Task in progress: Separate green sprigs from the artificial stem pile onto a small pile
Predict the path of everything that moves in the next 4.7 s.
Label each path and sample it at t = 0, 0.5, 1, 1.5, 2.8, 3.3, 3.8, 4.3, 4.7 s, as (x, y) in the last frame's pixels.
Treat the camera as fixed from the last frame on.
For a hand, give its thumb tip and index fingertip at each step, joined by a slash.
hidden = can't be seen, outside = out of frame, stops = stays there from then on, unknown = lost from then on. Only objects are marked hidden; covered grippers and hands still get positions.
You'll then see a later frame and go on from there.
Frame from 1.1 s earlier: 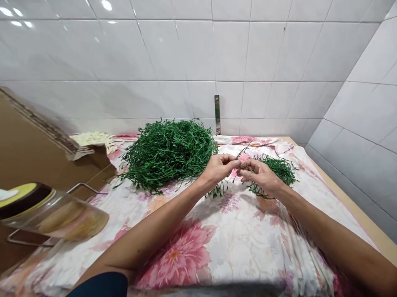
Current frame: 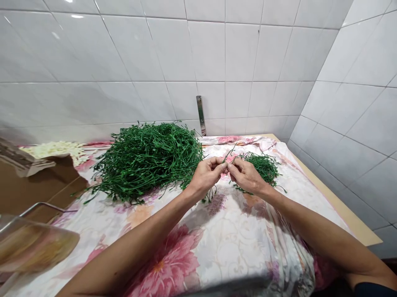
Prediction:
bunch of green artificial sprigs: (212, 187) (212, 188) (209, 190) (210, 191) (229, 173) (209, 190) (218, 186) (225, 187) (217, 194)
left hand: (231, 163)/(226, 168) (233, 168)/(226, 169) (231, 165)/(225, 168) (228, 170)/(227, 169) (232, 174)/(234, 172) (219, 156)/(217, 158) (226, 157)/(229, 164) (229, 177)/(229, 179) (215, 177)/(217, 182)
right hand: (226, 164)/(232, 174) (225, 167)/(231, 177) (227, 164)/(232, 171) (226, 168)/(229, 176) (237, 161)/(237, 164) (245, 155)/(242, 154) (225, 169)/(229, 175) (230, 163)/(231, 168) (222, 182)/(219, 182)

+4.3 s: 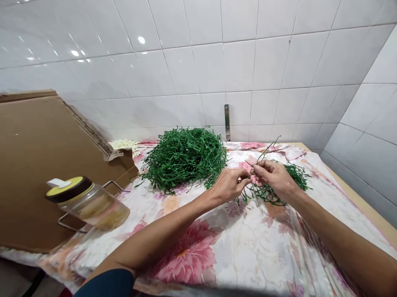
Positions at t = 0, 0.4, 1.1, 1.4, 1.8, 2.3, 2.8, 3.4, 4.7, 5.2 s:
bunch of green artificial sprigs: (247, 190) (239, 196) (235, 195) (235, 197) (237, 198) (235, 198) (235, 200) (234, 201) (235, 196) (237, 194)
left hand: (251, 180)/(252, 183) (238, 179)/(239, 184) (237, 182)/(235, 183) (237, 183)/(237, 185) (240, 188)/(241, 186) (237, 184)/(237, 190) (237, 185)/(238, 188) (237, 188)/(237, 191) (244, 179)/(241, 186) (245, 180)/(241, 184)
right hand: (254, 166)/(254, 172) (244, 184)/(241, 184) (242, 183)/(240, 184) (242, 186)/(241, 186) (244, 184)/(245, 185) (242, 185)/(241, 186) (244, 184)/(243, 185) (240, 186)/(242, 189) (245, 181)/(244, 182) (244, 179)/(243, 182)

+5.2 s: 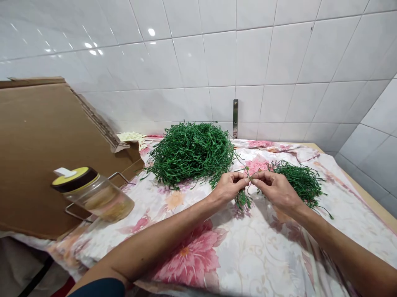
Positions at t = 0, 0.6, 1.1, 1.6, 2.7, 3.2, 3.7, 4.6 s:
bunch of green artificial sprigs: (244, 195) (242, 197) (242, 199) (243, 193) (239, 200) stops
right hand: (253, 180)/(251, 182) (250, 182)/(249, 184) (251, 184)/(248, 185) (262, 175)/(262, 179) (251, 184)/(247, 184) stops

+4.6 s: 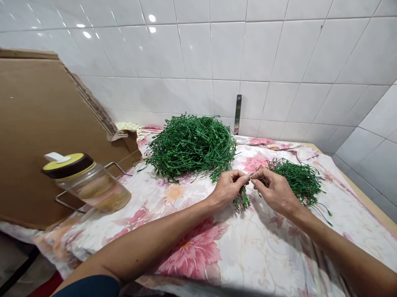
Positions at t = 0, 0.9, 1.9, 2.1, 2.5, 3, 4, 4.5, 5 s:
bunch of green artificial sprigs: (243, 196) (243, 192) (246, 195) (250, 191) (247, 190) (244, 197) (247, 198) stops
left hand: (253, 175)/(249, 183) (250, 175)/(247, 182) (252, 172)/(248, 182) (255, 183)/(252, 176) (249, 177)/(247, 181) (248, 180)/(247, 183) (252, 186)/(247, 189) (246, 185)/(247, 187) (251, 185)/(252, 183)
right hand: (254, 181)/(252, 181) (279, 163)/(275, 164) (252, 183)/(251, 185) (255, 177)/(254, 178) (258, 175)/(257, 177) (251, 183)/(254, 184) (256, 180)/(259, 186) (252, 185)/(256, 190) (256, 182)/(257, 183)

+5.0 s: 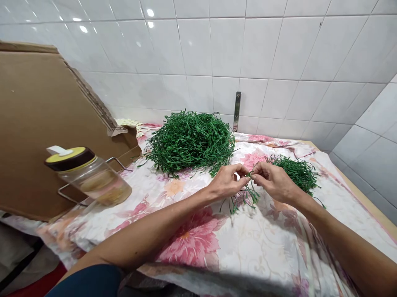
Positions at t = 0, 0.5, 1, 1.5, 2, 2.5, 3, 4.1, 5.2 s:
bunch of green artificial sprigs: (244, 193) (242, 188) (246, 189) (243, 189) (241, 189) (241, 189) (244, 187) (244, 189) (243, 177)
left hand: (249, 179)/(250, 178) (253, 178)/(252, 178) (247, 174)/(248, 176) (247, 174)/(249, 175) (248, 173)/(247, 178) (251, 172)/(249, 176) (249, 173)/(248, 176) (245, 176)/(247, 176) (243, 165)/(243, 169)
right hand: (253, 176)/(254, 177) (254, 174)/(258, 173) (250, 177)/(256, 175) (251, 176)/(251, 176) (250, 177)/(250, 177) (253, 176)/(252, 177) (252, 174)/(253, 178) (251, 177)/(252, 179) (259, 167)/(260, 171)

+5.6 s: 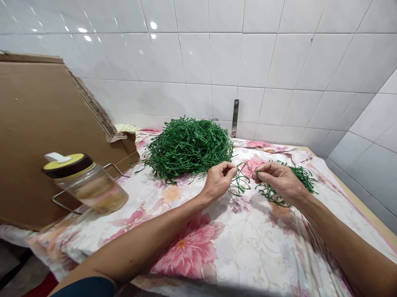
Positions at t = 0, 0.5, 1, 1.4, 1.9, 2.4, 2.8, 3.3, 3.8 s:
bunch of green artificial sprigs: (239, 182) (241, 183) (246, 187) (250, 192) (246, 194) (240, 197) (239, 200) (243, 197) (241, 197)
left hand: (237, 168)/(236, 173) (244, 171)/(240, 176) (248, 176)/(245, 178) (250, 181)/(250, 181) (249, 181)/(249, 183) (250, 179)/(246, 183) (249, 180)/(245, 185) stops
right hand: (258, 174)/(258, 175) (258, 181)/(259, 179) (271, 169)/(264, 168) (252, 182)/(252, 183) (254, 181)/(253, 182) (251, 182)/(250, 178) (252, 181)/(249, 182) (250, 184)/(249, 187) (249, 183)/(247, 183)

